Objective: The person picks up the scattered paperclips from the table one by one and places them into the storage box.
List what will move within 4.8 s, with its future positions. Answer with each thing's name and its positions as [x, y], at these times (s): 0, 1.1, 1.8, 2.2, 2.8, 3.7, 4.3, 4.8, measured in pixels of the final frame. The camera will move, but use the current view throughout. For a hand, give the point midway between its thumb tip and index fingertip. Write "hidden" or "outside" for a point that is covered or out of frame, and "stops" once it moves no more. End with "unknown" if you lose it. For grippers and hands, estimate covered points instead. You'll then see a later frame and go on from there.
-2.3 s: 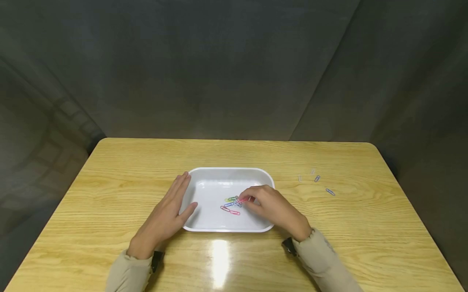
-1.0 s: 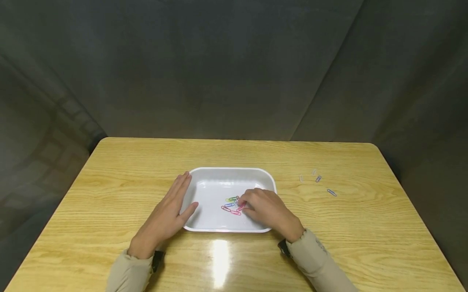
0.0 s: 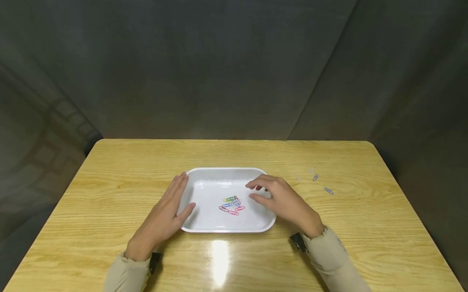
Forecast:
right hand: [251, 194] [286, 190] [312, 189] [320, 189] [328, 188] [332, 193] [330, 197] [327, 195]

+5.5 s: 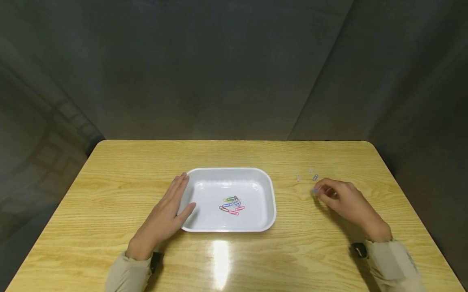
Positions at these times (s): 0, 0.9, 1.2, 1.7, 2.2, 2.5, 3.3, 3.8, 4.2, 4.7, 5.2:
large blue paperclip: [315, 191] [297, 190] [288, 188] [271, 187] [252, 192] [246, 197] [241, 206] [241, 209] stops
right hand: [320, 195] [302, 194] [292, 192] [274, 191] [256, 196] [249, 200] [244, 209] [244, 210] [243, 207] [251, 198] [262, 188]

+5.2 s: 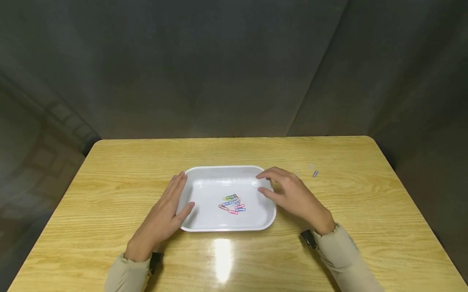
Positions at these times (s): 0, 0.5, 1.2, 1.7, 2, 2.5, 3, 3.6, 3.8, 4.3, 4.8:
right hand: [261, 186] [278, 181] [296, 175] [302, 176] [301, 177] [303, 178] [303, 179] [303, 182] [303, 181] [300, 181] [294, 180]

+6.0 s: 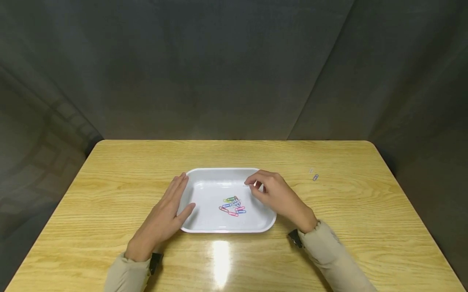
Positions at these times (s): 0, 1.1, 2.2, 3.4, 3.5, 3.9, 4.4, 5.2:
white paperclip: [248, 185] [238, 194] [241, 198] stops
right hand: [251, 188] [240, 196] [239, 198] [272, 184] [276, 184] [292, 183] [308, 180] [318, 179]

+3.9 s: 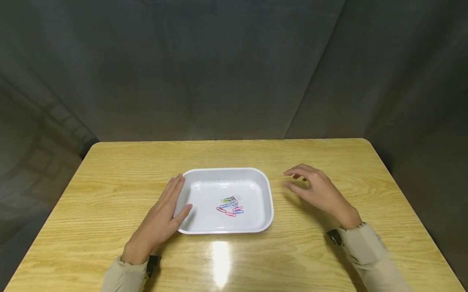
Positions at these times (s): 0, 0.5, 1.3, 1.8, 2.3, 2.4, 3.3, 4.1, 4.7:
right hand: [289, 182] [304, 179] [315, 178] [317, 180] [316, 182] [316, 182] [316, 186] stops

